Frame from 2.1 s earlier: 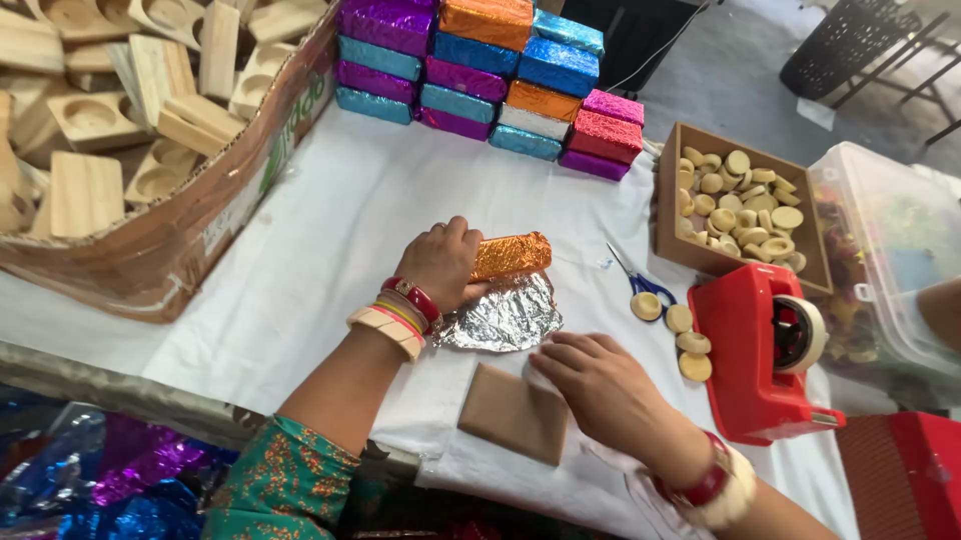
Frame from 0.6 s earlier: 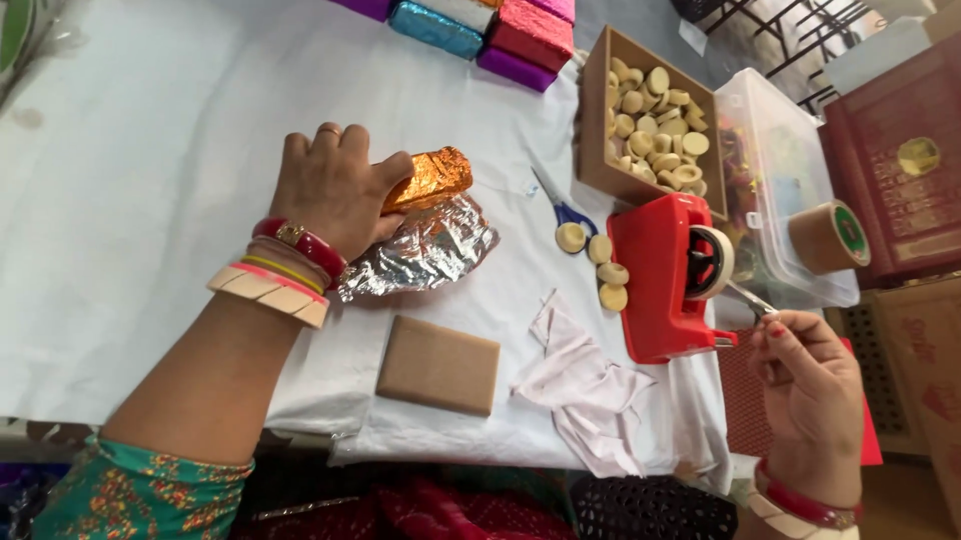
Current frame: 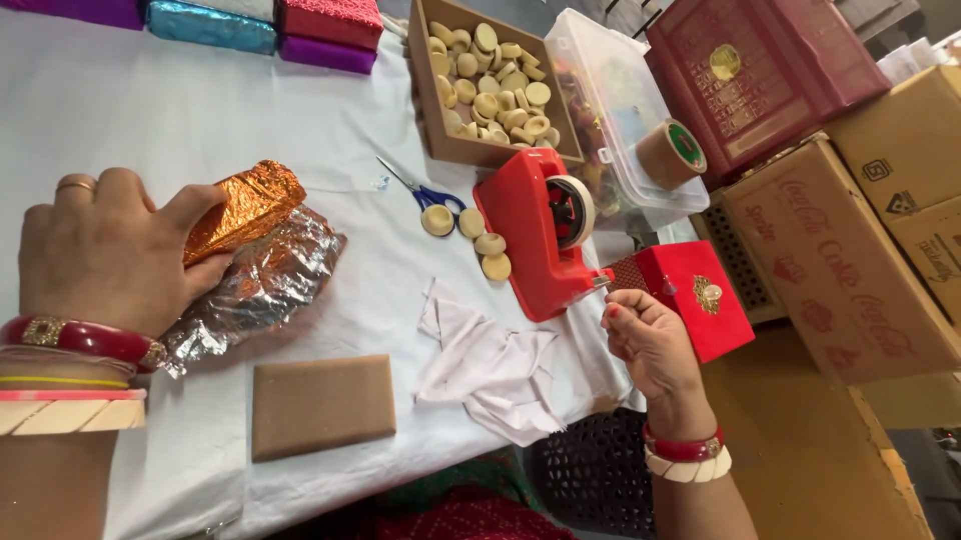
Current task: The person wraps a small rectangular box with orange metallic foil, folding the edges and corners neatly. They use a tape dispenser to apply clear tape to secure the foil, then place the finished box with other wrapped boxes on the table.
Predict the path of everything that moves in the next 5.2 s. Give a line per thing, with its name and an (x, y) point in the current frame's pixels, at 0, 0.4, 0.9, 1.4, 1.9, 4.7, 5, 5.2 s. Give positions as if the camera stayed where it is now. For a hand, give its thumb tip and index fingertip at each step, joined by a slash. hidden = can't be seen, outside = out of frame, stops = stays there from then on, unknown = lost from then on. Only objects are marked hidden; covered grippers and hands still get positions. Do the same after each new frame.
strip of clear tape: (607, 289) (601, 296) (584, 312) (601, 313) hidden hidden hidden hidden
left hand: (221, 269)/(205, 198) (222, 272)/(205, 200) (234, 263)/(178, 202) (246, 262)/(192, 184) (243, 258)/(182, 198) (217, 264)/(184, 195) (212, 262)/(172, 189) (229, 268)/(192, 199)
right hand: (615, 306)/(614, 298) (606, 308)/(604, 307) (609, 326)/(602, 311) (610, 306)/(605, 316) (456, 355)/(472, 334) unknown

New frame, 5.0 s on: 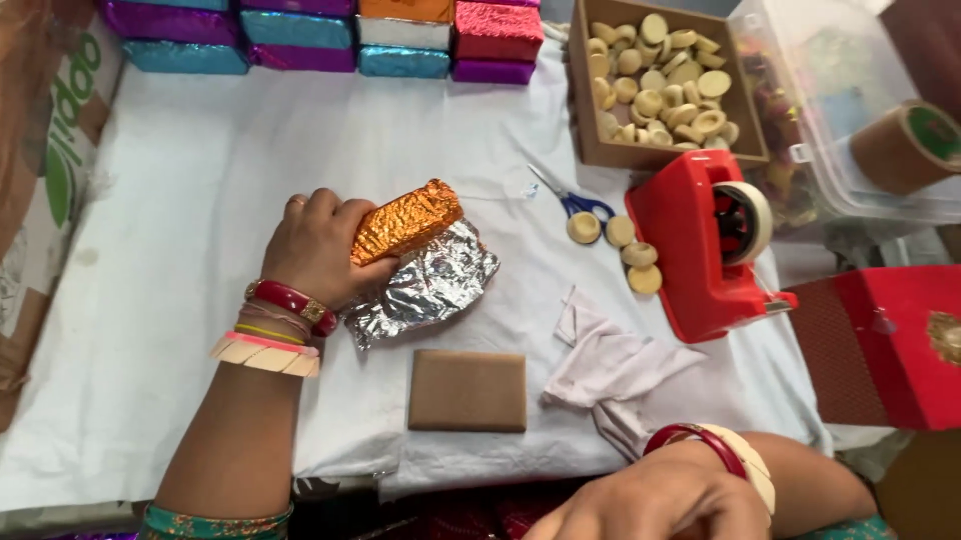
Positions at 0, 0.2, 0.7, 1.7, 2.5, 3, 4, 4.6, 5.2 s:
orange foil-wrapped box: (401, 225) (416, 232) (410, 235) (408, 239) (404, 238) (410, 226) (397, 208) (404, 203) (394, 206)
strip of clear tape: hidden hidden (768, 290) (789, 321) (742, 346) hidden hidden hidden hidden
left hand: (392, 268)/(369, 209) (404, 273)/(382, 216) (404, 281)/(373, 213) (400, 284)/(368, 218) (395, 282)/(362, 217) (403, 268)/(375, 210) (400, 236)/(385, 199) (401, 236)/(384, 194) (399, 237)/(378, 192)
right hand: outside (830, 437)/(770, 442) (789, 305)/(774, 299) (811, 334)/(799, 334) (777, 331)/(773, 338) (632, 378)/(625, 369) (421, 235)/(422, 196) (423, 226)/(450, 197) (428, 226)/(459, 210)

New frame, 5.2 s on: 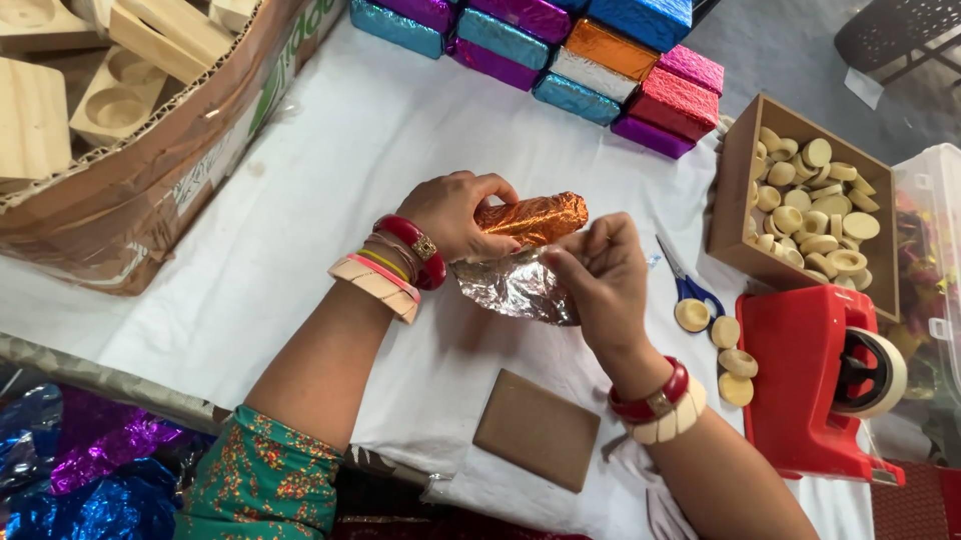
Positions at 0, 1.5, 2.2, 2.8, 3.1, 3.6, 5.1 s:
orange foil-wrapped box: (526, 222) (521, 221) (518, 244) (509, 272) (507, 270) (500, 275) (502, 281)
left hand: (515, 252)/(509, 204) (505, 253)/(503, 208) (487, 278)/(499, 205) (489, 263)/(470, 249) (482, 253)/(463, 246) (482, 254)/(464, 244) (481, 241)/(456, 232)
right hand: (555, 252)/(590, 248) (520, 246)/(529, 242) (548, 312)/(545, 309) (551, 252)/(545, 244) (544, 254)/(541, 248) (534, 260)/(544, 265) (538, 268)/(545, 271)

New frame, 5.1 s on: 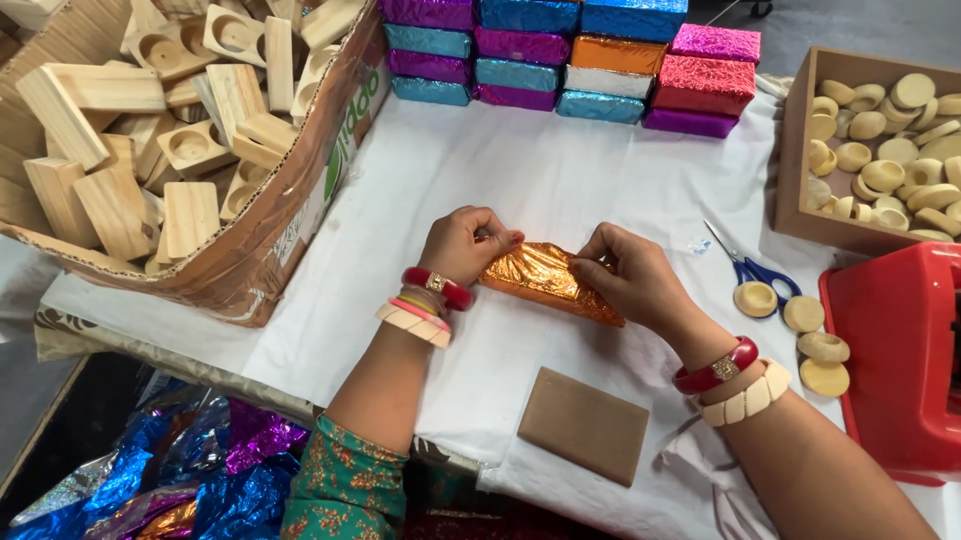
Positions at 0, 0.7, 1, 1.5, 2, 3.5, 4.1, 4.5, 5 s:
orange foil-wrapped box: (547, 280) (566, 284) (568, 284) (567, 281) (562, 269) (547, 275) (552, 285) (558, 282) (578, 287)
left hand: (522, 246)/(501, 242) (572, 307)/(564, 273) (571, 309)/(559, 275) (571, 300)/(559, 265) (572, 281)/(560, 229) (555, 253)/(529, 248) (544, 317)/(544, 250) (562, 333)/(565, 252) (561, 306)/(557, 277)
right hand: (576, 264)/(586, 266) (588, 259)/(596, 260) (603, 284)/(620, 292) (616, 288)/(615, 286) (638, 280)/(637, 272) (566, 259)/(572, 257) (585, 302)/(603, 300) (588, 303)/(608, 298) (586, 315)/(590, 270)

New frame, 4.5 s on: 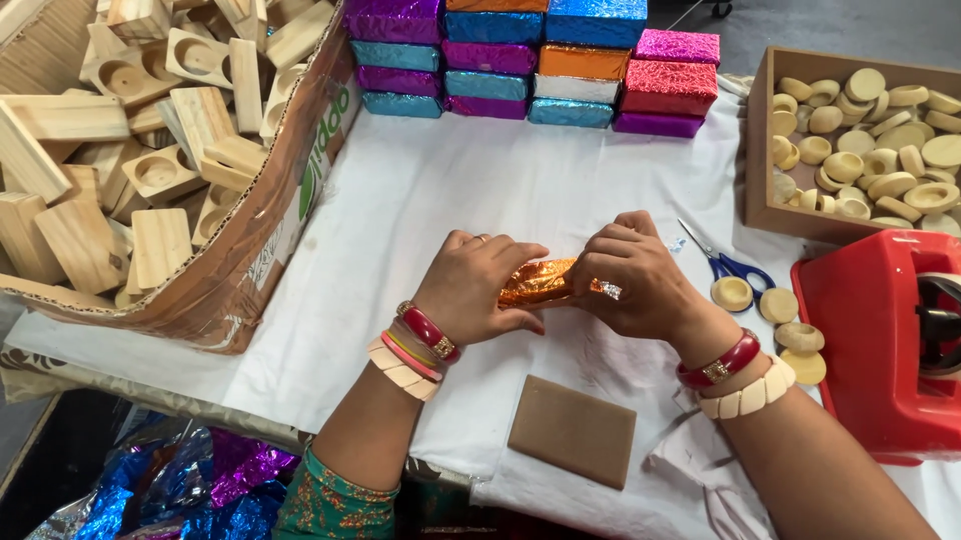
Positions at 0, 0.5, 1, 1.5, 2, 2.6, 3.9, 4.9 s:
orange foil-wrapped box: (538, 282) (557, 285) (547, 262) (561, 280) (533, 248) (516, 255) (514, 254) (534, 277)
left hand: (545, 333)/(542, 252) (542, 306)/(536, 277) (535, 295)/(536, 236) (531, 290)/(543, 247) (519, 244)/(517, 217) (480, 209)/(489, 209) (454, 198)/(466, 210) (511, 242)/(509, 239)
right hand: (569, 301)/(587, 296) (567, 314)/(567, 268) (558, 292)/(554, 262) (579, 272)/(577, 291) (593, 259)/(595, 200) (567, 284)/(553, 253) (548, 299)/(544, 306) (573, 265)/(568, 241)

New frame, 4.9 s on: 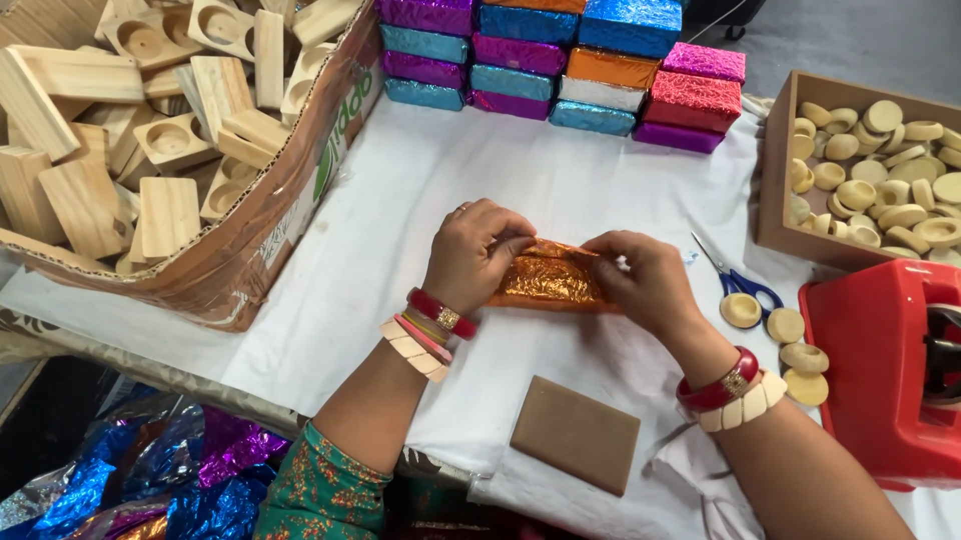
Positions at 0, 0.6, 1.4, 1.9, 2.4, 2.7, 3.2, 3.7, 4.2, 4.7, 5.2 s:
orange foil-wrapped box: (547, 278) (549, 279) (552, 272) (546, 273) (554, 278) (557, 282) (566, 295) (576, 313) (571, 280) (560, 278) (559, 279)
left hand: (529, 240)/(527, 236) (516, 237)/(512, 229) (509, 236)/(517, 229) (550, 311)/(549, 253) (560, 329)/(561, 253) (558, 319)/(566, 263) (562, 334)/(569, 274) (580, 354)/(582, 294) (575, 321)/(586, 256) (573, 306)/(550, 225) (573, 309)/(538, 260)
right hand: (585, 269)/(582, 245) (583, 269)/(577, 243) (599, 243)/(606, 224) (553, 306)/(559, 252) (572, 279)/(583, 235) (583, 247)/(592, 228) (572, 249)/(580, 225) (585, 235)/(591, 230) (595, 241)/(596, 238) (583, 275)/(583, 271) (590, 298)/(581, 294)

